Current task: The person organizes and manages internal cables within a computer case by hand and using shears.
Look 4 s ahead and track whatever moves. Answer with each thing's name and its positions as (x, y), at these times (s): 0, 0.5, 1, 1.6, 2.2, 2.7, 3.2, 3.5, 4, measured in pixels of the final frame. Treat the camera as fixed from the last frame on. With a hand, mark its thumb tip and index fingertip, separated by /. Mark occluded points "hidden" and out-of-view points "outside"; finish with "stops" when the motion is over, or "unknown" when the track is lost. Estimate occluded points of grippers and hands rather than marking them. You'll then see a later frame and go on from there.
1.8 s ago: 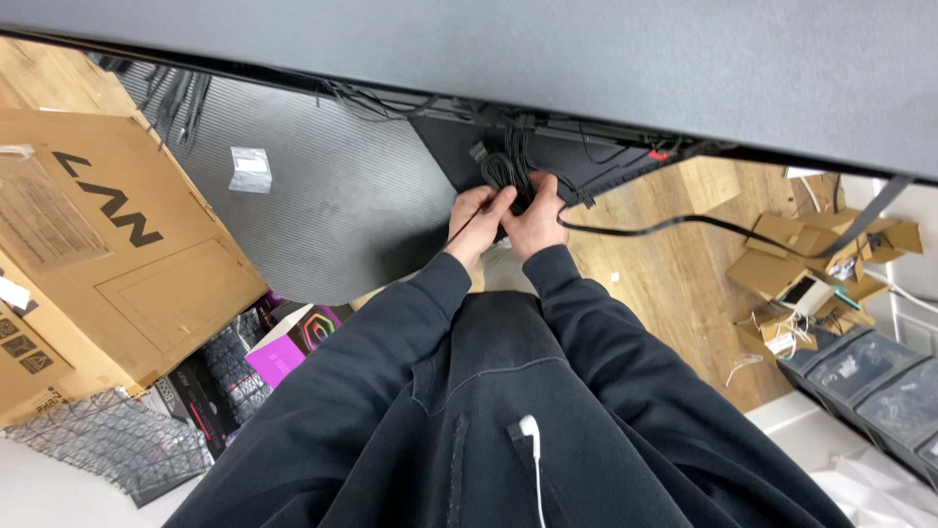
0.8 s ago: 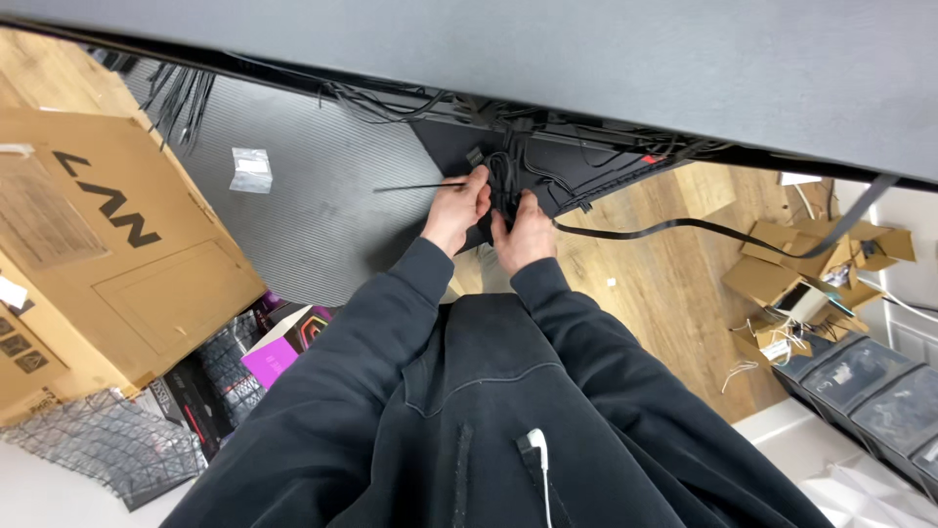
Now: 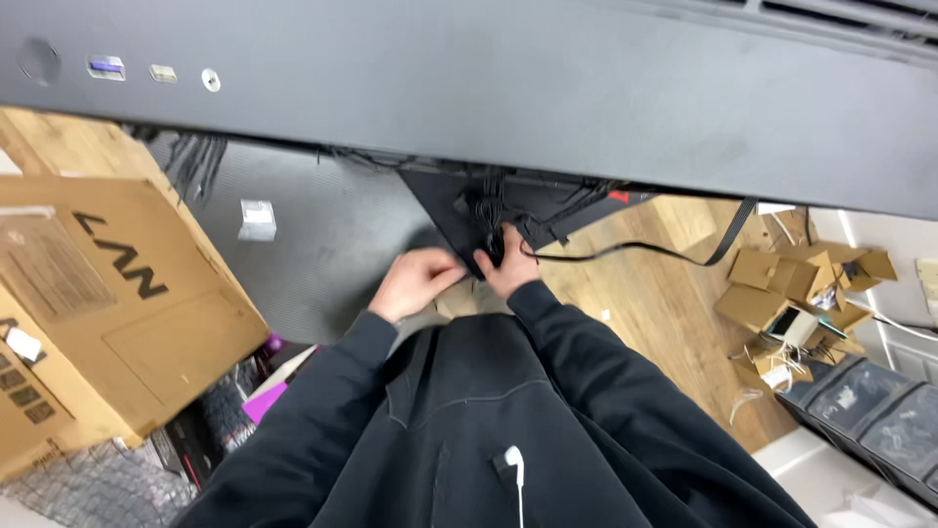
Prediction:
bundle of black power cables: (488, 217) (482, 205) (459, 214) (459, 208) (451, 206) (458, 215) (458, 221) (457, 229) (430, 203)
black zip tie: (471, 279) (505, 219) hidden hidden (493, 284) hidden hidden hidden (368, 163)
left hand: (465, 264)/(457, 270) (525, 239)/(514, 227) (503, 239)/(503, 242) (487, 236)/(479, 254) (471, 237)/(463, 249) (482, 242)/(477, 234) (482, 237)/(476, 246) (475, 242)/(463, 224) (380, 255)/(382, 247)
right hand: (481, 251)/(507, 223) (517, 208)/(506, 218) (497, 232)/(493, 227) (486, 220)/(502, 233) (477, 230)/(477, 244) (483, 226)/(482, 243) (499, 215)/(505, 245) (485, 236)/(493, 245) (577, 305)/(565, 307)

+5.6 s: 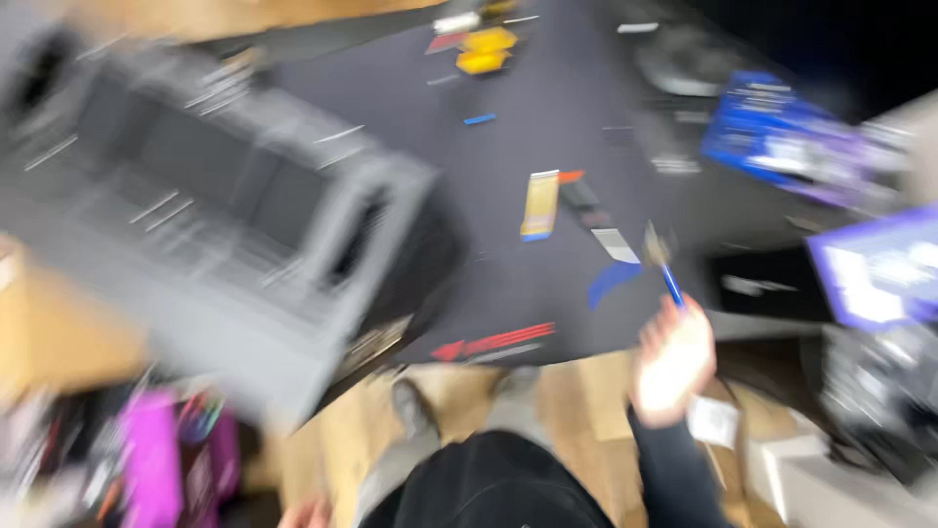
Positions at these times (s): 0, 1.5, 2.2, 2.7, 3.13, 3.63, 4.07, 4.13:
black zip tie: hidden (349, 316) (354, 327) (350, 333) (392, 502) hidden hidden hidden
blue-handled cutters: (664, 270) (289, 339) (304, 337) (301, 338) (275, 343) (242, 349) hidden hidden
left hand: (365, 512)/(372, 495) (263, 335)/(275, 347) (275, 331)/(290, 346) (279, 330)/(283, 349) (206, 387)/(198, 415) (233, 355)/(238, 376) unknown
right hand: (685, 317)/(678, 303) (312, 315)/(319, 324) (313, 320)/(316, 325) (312, 324)/(313, 326) (381, 486)/(378, 468) outside (484, 470)/(489, 467) (469, 473)/(471, 471)

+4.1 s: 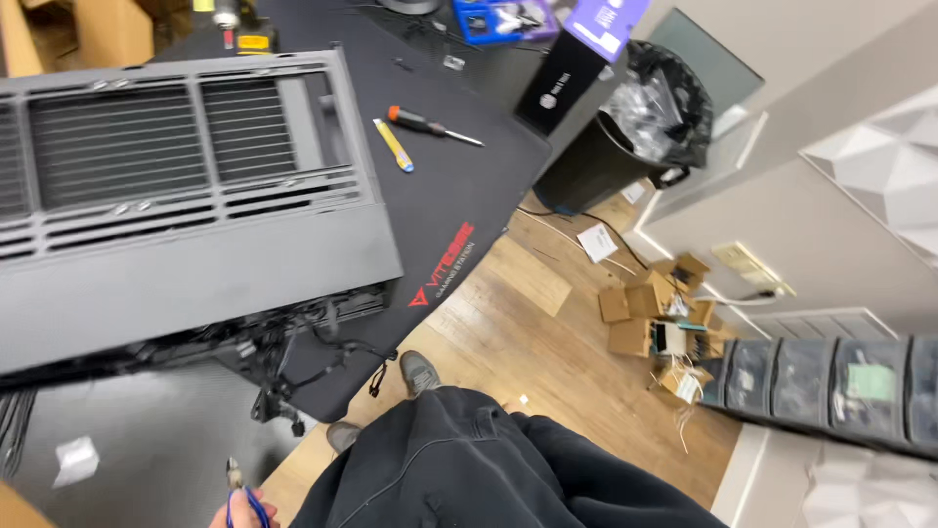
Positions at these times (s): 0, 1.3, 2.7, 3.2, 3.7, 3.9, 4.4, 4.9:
bundle of black power cables: (273, 384) (220, 351) (231, 359) (257, 337) (274, 322) (268, 320) (256, 325) (247, 329)
right hand: (506, 393)/(506, 393) (487, 431)/(488, 424) (284, 360)/(271, 336) (271, 344)/(280, 327) (289, 325)/(280, 319) (294, 320)/(301, 319) (255, 324)/(285, 329) (251, 325)/(277, 333)

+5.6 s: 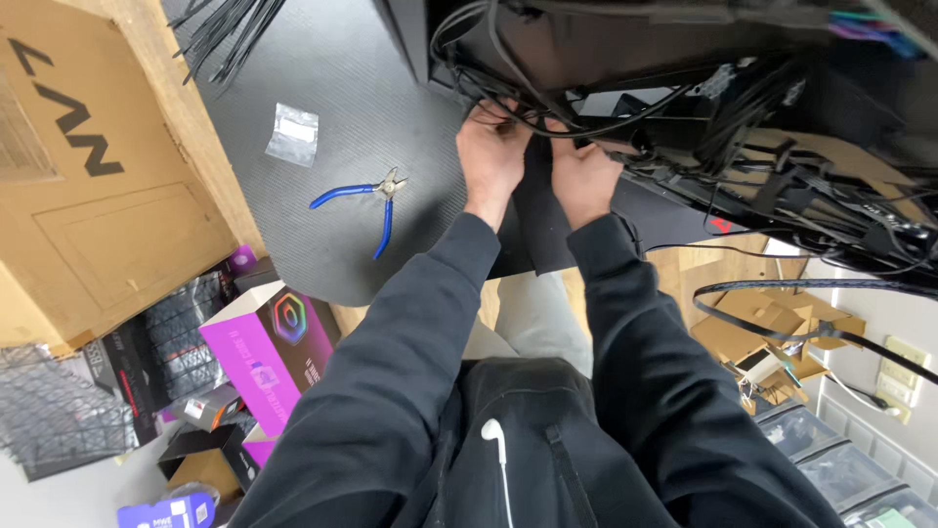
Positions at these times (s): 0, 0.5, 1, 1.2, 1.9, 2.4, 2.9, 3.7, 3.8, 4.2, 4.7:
bundle of black power cables: (533, 123) (527, 120) (510, 115) (519, 115) hidden hidden hidden hidden hidden hidden hidden
left hand: (525, 115)/(518, 116) (513, 106)/(505, 115) (494, 104)/(495, 116) (510, 107)/(514, 108) (531, 133)/(528, 108) (559, 143)/(528, 156) (550, 127)/(533, 118) (528, 114)/(524, 119) (519, 113)/(521, 121) (530, 95)/(526, 115) (521, 100)/(518, 107)
right hand: (566, 131)/(560, 165) (542, 123)/(569, 123) (528, 109)/(553, 119) (526, 113)/(556, 103) (558, 105)/(550, 121) (543, 134)/(554, 125) (544, 110)/(557, 110) (555, 128)/(572, 121) (555, 125)/(569, 123) (552, 122)/(557, 128) (555, 134)/(558, 118)

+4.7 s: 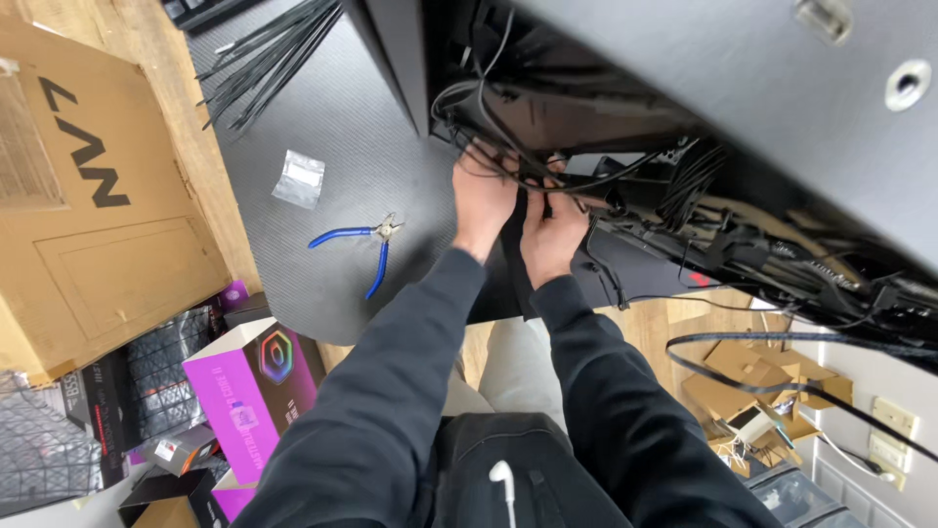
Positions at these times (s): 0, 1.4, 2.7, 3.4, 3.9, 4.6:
left hand: (508, 155)/(505, 160) (526, 148)/(506, 161) (527, 177)/(512, 174) (530, 166)/(511, 164) (506, 148)/(503, 164) (508, 170)/(504, 177)
right hand: (539, 186)/(542, 171) (550, 171)/(558, 153) (548, 184)/(547, 202) (543, 166)/(551, 173) (540, 175)/(545, 168) (539, 162)/(535, 154)

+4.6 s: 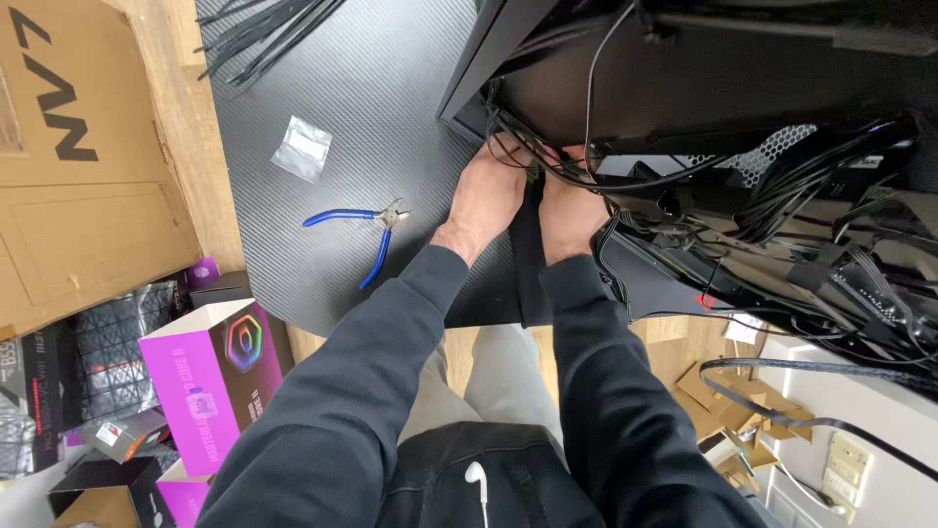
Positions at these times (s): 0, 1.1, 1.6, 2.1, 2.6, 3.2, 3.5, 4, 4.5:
long flat black cable: (821, 421) (821, 421) (821, 421) (821, 421) (821, 421) (821, 421) (821, 421) (821, 421) (852, 410)
left hand: (529, 157)/(523, 165) (513, 132)/(511, 142) (524, 187)/(525, 157) (331, 410)/(341, 398) (389, 441)/(395, 426) (568, 505)/(568, 490) (594, 509)/(592, 490) (610, 376)/(615, 357) (583, 328)/(597, 323)
right hand: (558, 154)/(555, 145) (562, 137)/(565, 156) (538, 176)/(544, 168) (599, 424)/(598, 421) (621, 426)/(620, 416) (698, 496)/(694, 486) (698, 505)/(692, 496) (751, 475)/(746, 456) (790, 334)/(826, 342)

